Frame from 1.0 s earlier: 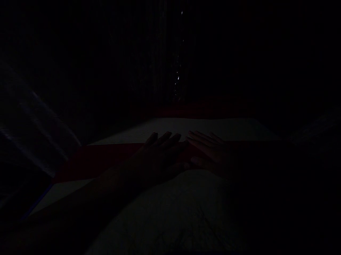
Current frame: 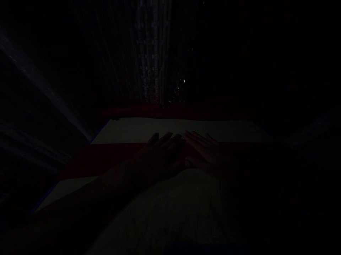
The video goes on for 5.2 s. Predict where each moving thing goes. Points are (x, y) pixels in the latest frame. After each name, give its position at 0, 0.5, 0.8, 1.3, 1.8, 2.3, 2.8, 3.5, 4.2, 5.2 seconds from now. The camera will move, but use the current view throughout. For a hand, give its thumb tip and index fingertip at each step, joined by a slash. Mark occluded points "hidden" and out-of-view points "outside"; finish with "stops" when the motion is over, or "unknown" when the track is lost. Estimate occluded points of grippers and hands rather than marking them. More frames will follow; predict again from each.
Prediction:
left hand: (191, 166)/(185, 141) (193, 168)/(185, 140) (193, 173)/(185, 140) (192, 167)/(184, 140) (190, 164)/(185, 140) (189, 163)/(187, 141) (185, 162)/(186, 141) (175, 149)/(179, 136) (190, 164)/(187, 140) (188, 163)/(184, 139)

